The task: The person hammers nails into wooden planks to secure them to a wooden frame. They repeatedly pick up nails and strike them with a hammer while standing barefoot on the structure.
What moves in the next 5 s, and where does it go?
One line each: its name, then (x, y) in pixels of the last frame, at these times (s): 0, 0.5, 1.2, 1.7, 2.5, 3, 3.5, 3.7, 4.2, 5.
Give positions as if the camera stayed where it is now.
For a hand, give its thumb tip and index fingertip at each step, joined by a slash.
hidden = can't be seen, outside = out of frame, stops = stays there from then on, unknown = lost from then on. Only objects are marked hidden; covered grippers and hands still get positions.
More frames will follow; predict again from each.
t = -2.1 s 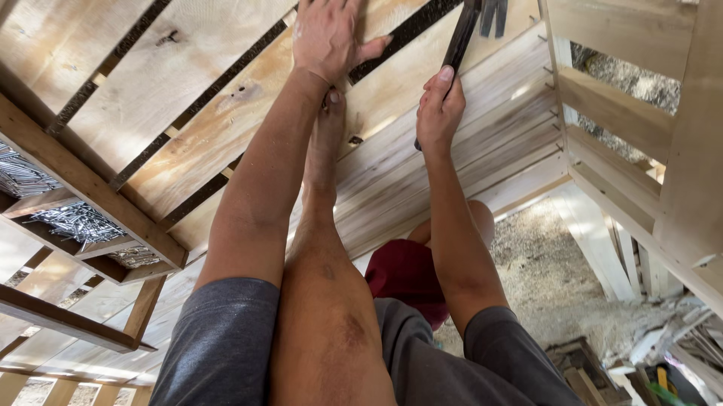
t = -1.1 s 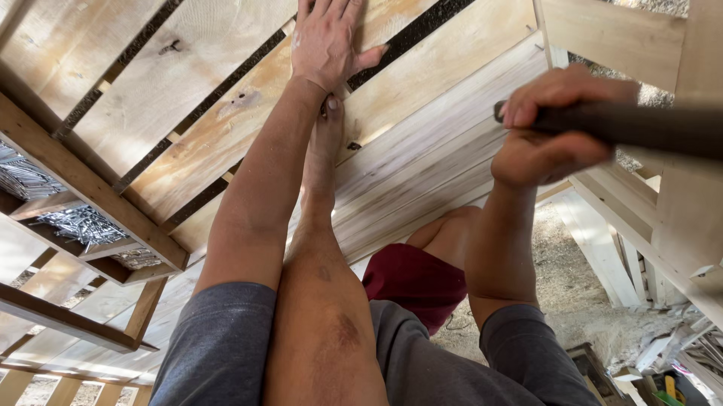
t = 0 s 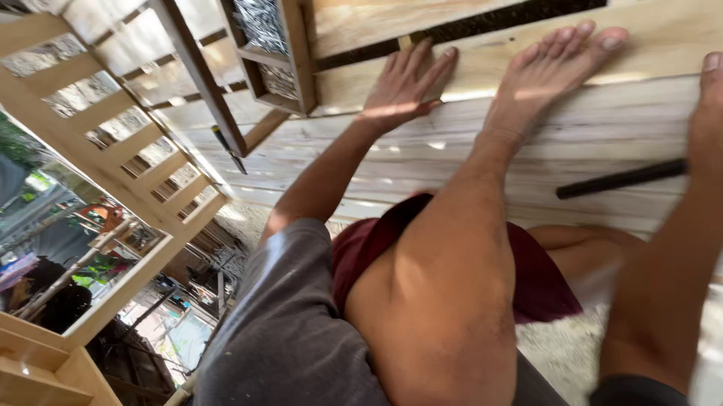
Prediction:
claw hammer with black handle: (650, 174) (650, 174) (650, 174) (650, 174) (650, 174) (650, 174) (650, 174) (650, 174) (707, 167) outside
wooden compartment box of nails: (258, 23) (258, 23) outside outside stops
pale yellow plank with dark edge knot: (474, 68) (474, 68) (474, 68) (445, 72) (424, 73) (427, 77) (465, 62) (651, 28) outside outside
left hand: (440, 112)/(447, 52) (408, 80)/(395, 36) outside (363, 115)/(362, 60) (366, 109)/(346, 48) (362, 113)/(349, 55) (380, 107)/(367, 54) (509, 68)/(519, 7) (683, 55)/outside (708, 75)/outside
right hand: (618, 49)/(595, 25) (673, 63)/(687, 48) (662, 99)/outside (610, 50)/(624, 27) (549, 47)/(587, 29) (536, 48)/(579, 34) outside (711, 149)/outside (660, 149)/(682, 168) outside

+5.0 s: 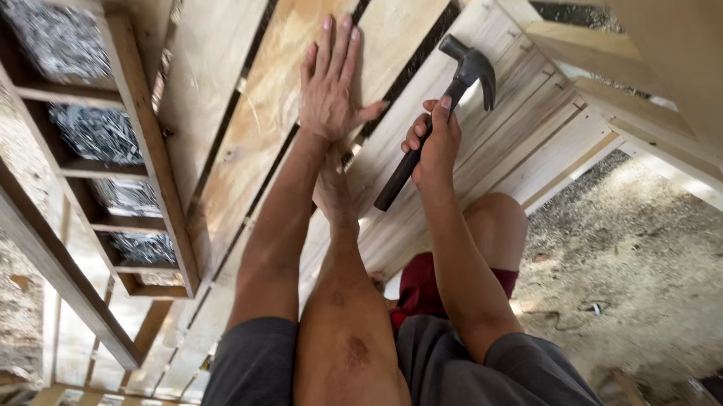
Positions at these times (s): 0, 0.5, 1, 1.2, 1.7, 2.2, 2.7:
claw hammer with black handle: (445, 106) (435, 98) (443, 97) (444, 99) (461, 104) (457, 99) (459, 98)
right hand: (449, 98)/(426, 107) (435, 85)/(416, 99) (440, 85)/(423, 102) (441, 85)/(425, 100) (450, 122)/(417, 142) (456, 111)/(417, 133) (456, 109)/(421, 133)

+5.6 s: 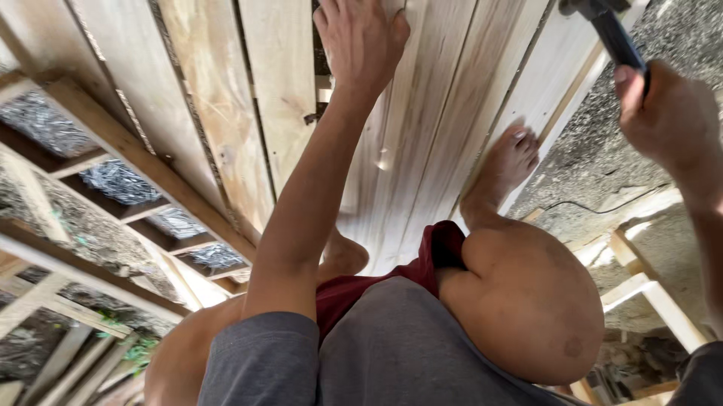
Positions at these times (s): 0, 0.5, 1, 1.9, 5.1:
claw hammer with black handle: (619, 45) (621, 30) (655, 68) (582, 55) (604, 10)
whitish smooth plank: (359, 152) (354, 141) (350, 131) stops
right hand: (629, 76)/(641, 104) (634, 55)/(627, 87) (668, 83)/(615, 116) (623, 22)/(563, 58) (584, 5)/(591, 1)

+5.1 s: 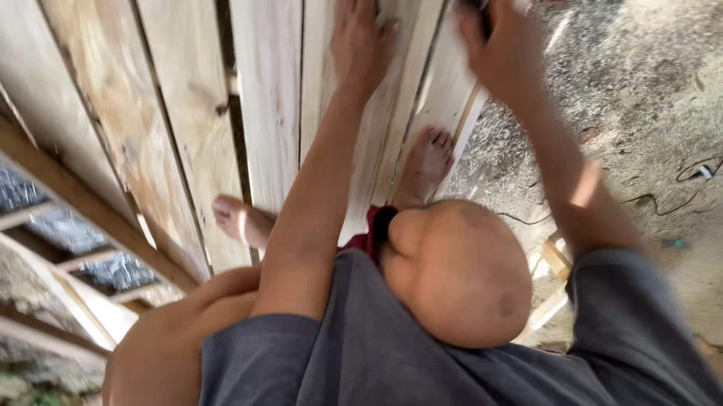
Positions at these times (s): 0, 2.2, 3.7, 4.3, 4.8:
claw hammer with black handle: (480, 11) hidden (361, 71) stops
whitish smooth plank: (271, 135) (277, 235) (291, 141) (278, 233) (287, 111)
left hand: (395, 17)/outside (271, 248)/(260, 262) (300, 253)/(262, 249) (296, 260)/(243, 257) (276, 237)/(244, 232)
right hand: (462, 5)/(471, 6) (254, 200)/(228, 180) (287, 59)/(295, 47) (265, 186)/(257, 178) outside

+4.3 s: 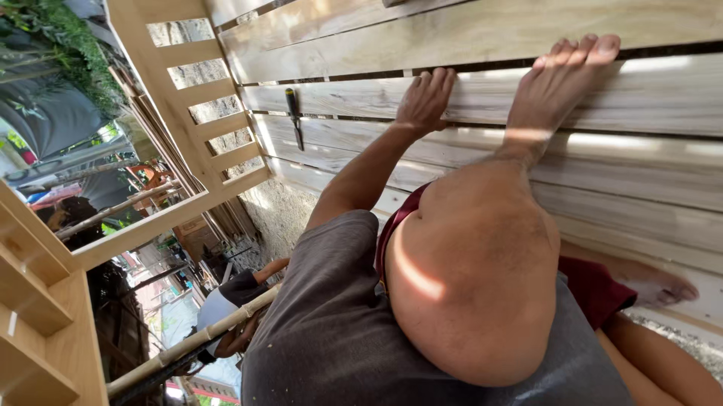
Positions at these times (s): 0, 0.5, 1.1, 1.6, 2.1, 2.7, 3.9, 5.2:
whitish smooth plank: (480, 97) (684, 90) outside stops
gray-brown streaked plank: (474, 141) (474, 141) (474, 141) (474, 141) (474, 141) (474, 141) (474, 141) (640, 144)
left hand: (445, 125)/(450, 60) (484, 102)/(488, 56) outside outside outside outside outside outside
right hand: (566, 79)/(584, 70) outside outside outside outside outside outside outside

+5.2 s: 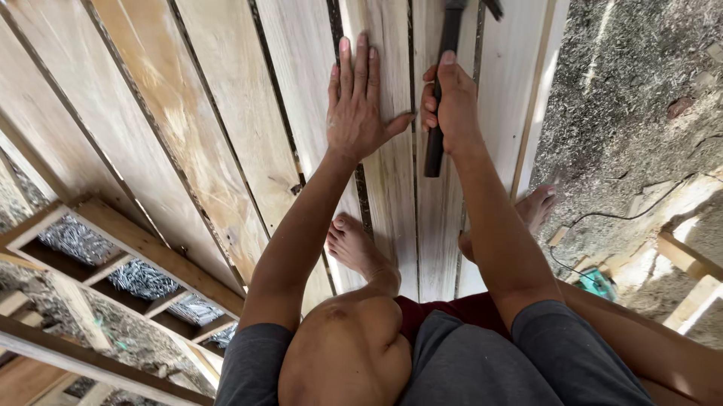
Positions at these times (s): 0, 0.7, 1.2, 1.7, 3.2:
claw hammer with black handle: (445, 62) (449, 53) (446, 57) (418, 43) (510, 85)
right hand: (456, 50)/(432, 79) (450, 54)/(431, 87) (442, 66)/(431, 86) (411, 69)/(421, 65) (454, 84)/(450, 56)

